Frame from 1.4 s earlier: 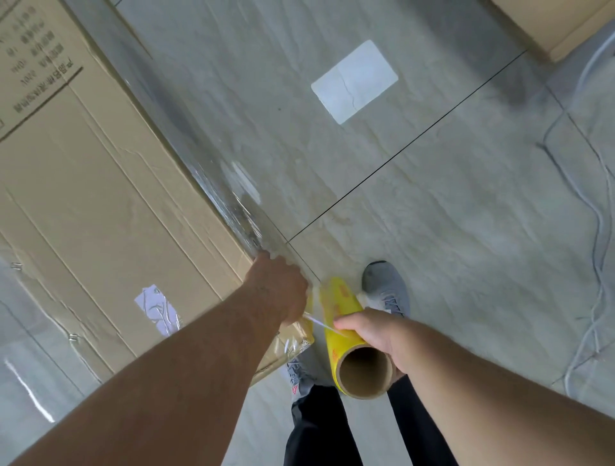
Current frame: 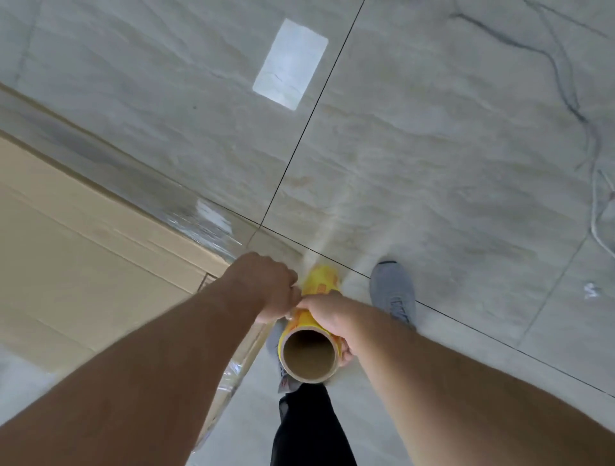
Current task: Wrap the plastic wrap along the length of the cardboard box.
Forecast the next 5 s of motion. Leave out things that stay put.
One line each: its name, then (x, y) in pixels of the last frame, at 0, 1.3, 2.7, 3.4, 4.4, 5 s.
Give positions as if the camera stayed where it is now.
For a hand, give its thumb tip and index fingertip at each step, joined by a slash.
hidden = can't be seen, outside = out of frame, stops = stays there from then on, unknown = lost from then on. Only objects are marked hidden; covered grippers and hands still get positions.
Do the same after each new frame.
yellow roll of plastic wrap: (313, 329) (318, 358) (296, 423) (271, 424) (257, 450) (224, 456)
left hand: (298, 282)/(282, 290) (293, 286)/(287, 289) (278, 340)/(279, 334) (262, 372)/(258, 363) (244, 381)/(251, 364) (234, 410)/(236, 394)
right hand: (286, 307)/(318, 306) (319, 337)/(314, 353) (282, 392)/(290, 396) (268, 410)/(279, 398) (254, 437)/(262, 426) (237, 440)/(230, 431)

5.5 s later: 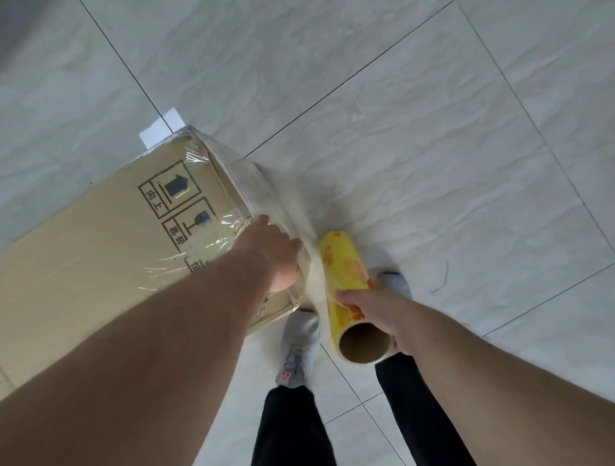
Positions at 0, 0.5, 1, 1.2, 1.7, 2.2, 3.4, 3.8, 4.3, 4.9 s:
yellow roll of plastic wrap: (352, 298) (311, 325) (320, 355) (325, 370) (311, 361) (302, 386) (237, 388) (233, 373) (215, 399) (203, 375)
left hand: (295, 258)/(291, 249) (311, 285)/(297, 288) (313, 290)/(296, 285) (315, 300)/(297, 293) (299, 304)/(300, 298) (302, 308)/(298, 298) (250, 332)/(262, 323) (228, 343)/(232, 325) (235, 356)/(247, 335) (221, 349)/(231, 336)
right hand: (329, 289)/(350, 290) (311, 301)/(317, 317) (312, 333)/(320, 345) (335, 332)/(340, 333) (317, 345)/(318, 357) (296, 363)/(311, 366) (246, 353)/(246, 363) (247, 368)/(226, 366) (213, 369)/(229, 373) (222, 374)/(203, 369)

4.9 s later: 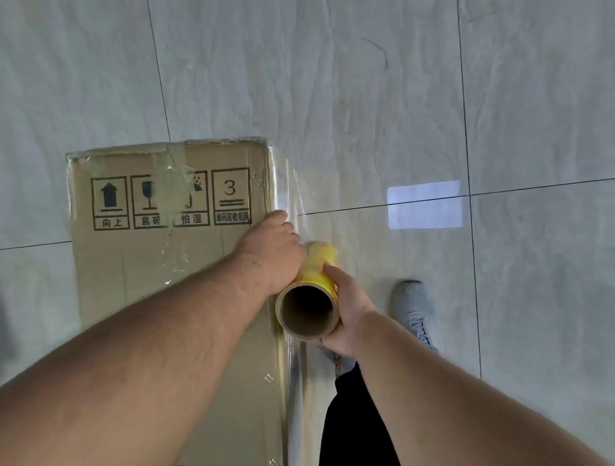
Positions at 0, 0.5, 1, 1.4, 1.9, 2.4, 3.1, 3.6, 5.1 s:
yellow roll of plastic wrap: (311, 291) (339, 331) (314, 326) (345, 367) (324, 358) (344, 390) (330, 387) (322, 411) (327, 446)
left hand: (294, 258)/(293, 249) (294, 268)/(300, 239) (298, 298)/(295, 296) (328, 316)/(317, 303) (315, 322)/(307, 311) (323, 343)/(315, 314) (326, 351)/(324, 331) (314, 377)/(318, 364) (317, 408)/(315, 376)
right hand: (316, 267)/(310, 294) (307, 307)/(342, 305) (317, 306)/(313, 331) (319, 342)/(338, 351) (320, 338)/(318, 358) (316, 361)/(333, 378) (333, 367)/(324, 379) (323, 382)/(334, 401) (328, 428)/(329, 430)

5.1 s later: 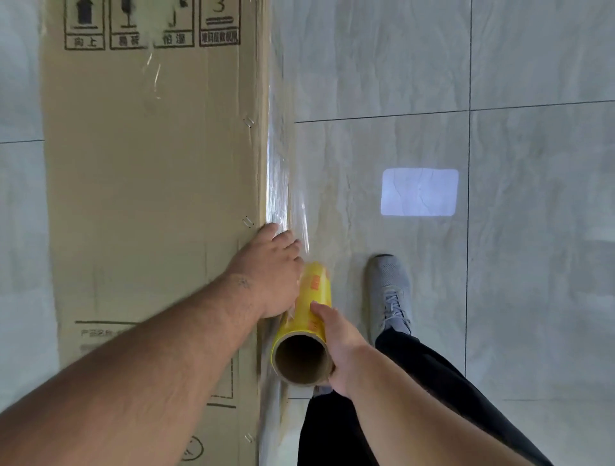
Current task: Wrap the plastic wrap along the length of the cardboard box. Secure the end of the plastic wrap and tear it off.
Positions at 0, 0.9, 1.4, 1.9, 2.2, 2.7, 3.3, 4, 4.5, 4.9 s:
yellow roll of plastic wrap: (306, 325) (295, 328) (300, 336) (302, 331) (299, 330) (306, 337) (320, 340) (322, 341) (323, 343) (318, 351)
left hand: (298, 274)/(298, 253) (322, 373)/(280, 327) (312, 334)/(285, 328) (311, 331)/(297, 325) (311, 330)/(297, 324) (307, 327)/(288, 317) (297, 322)/(291, 314) (298, 328)/(300, 324) (300, 329)/(269, 329) (302, 338)/(254, 362)
right hand: (308, 303)/(309, 315) (311, 304)/(313, 306) (290, 293)/(270, 270) (296, 293)/(301, 289) (292, 300)/(300, 293) (278, 303)/(283, 296) (287, 309)/(288, 302) (269, 289)/(292, 289) (300, 288)/(266, 290) (285, 271)/(301, 255)

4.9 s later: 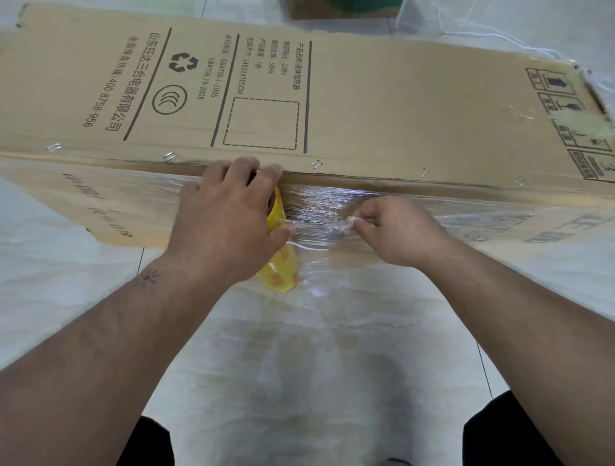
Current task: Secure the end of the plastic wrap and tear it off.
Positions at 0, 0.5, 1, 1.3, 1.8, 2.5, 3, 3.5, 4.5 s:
yellow roll of plastic wrap: (269, 242) (261, 238) (255, 239) (250, 242) (241, 240) (128, 229) (102, 260) (59, 278) (195, 300)
left hand: (294, 220)/(275, 162) (279, 215)/(257, 161) (269, 216)/(251, 161) (261, 215)/(240, 159) (249, 211)/(228, 158) (128, 188)/(76, 131) (139, 231)/(99, 159) (111, 257)/(65, 174) (77, 130)/(59, 112)
right hand: (354, 218)/(374, 235) (356, 217)/(339, 213) (358, 226)/(352, 239) (352, 227)/(346, 222) (341, 245)/(344, 256) (361, 245)/(364, 247) (352, 250)/(355, 261) (363, 249)/(360, 256) (366, 247)/(369, 258)

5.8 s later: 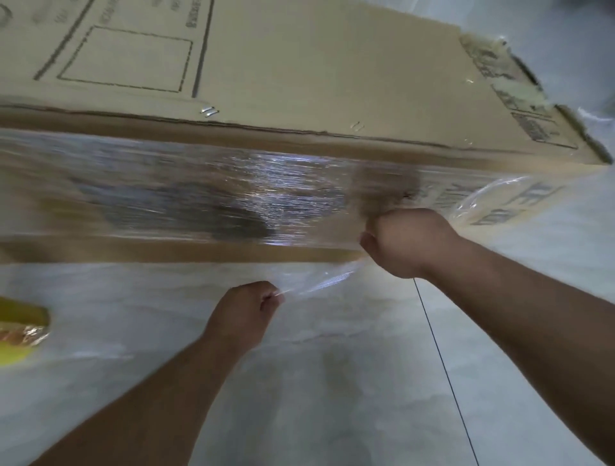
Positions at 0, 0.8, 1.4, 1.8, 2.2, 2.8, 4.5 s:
left hand: (279, 294)/(275, 305) (279, 297)/(279, 301) (272, 286)/(273, 289) (274, 289)/(275, 293) (272, 285)/(274, 288) (272, 289)/(275, 292) (272, 284)/(278, 287)
right hand: (363, 230)/(379, 236) (349, 272)/(361, 275) (334, 248)/(354, 253) (323, 223)/(321, 226) (331, 225)/(334, 229) (340, 268)/(372, 275) (277, 168)/(283, 175)

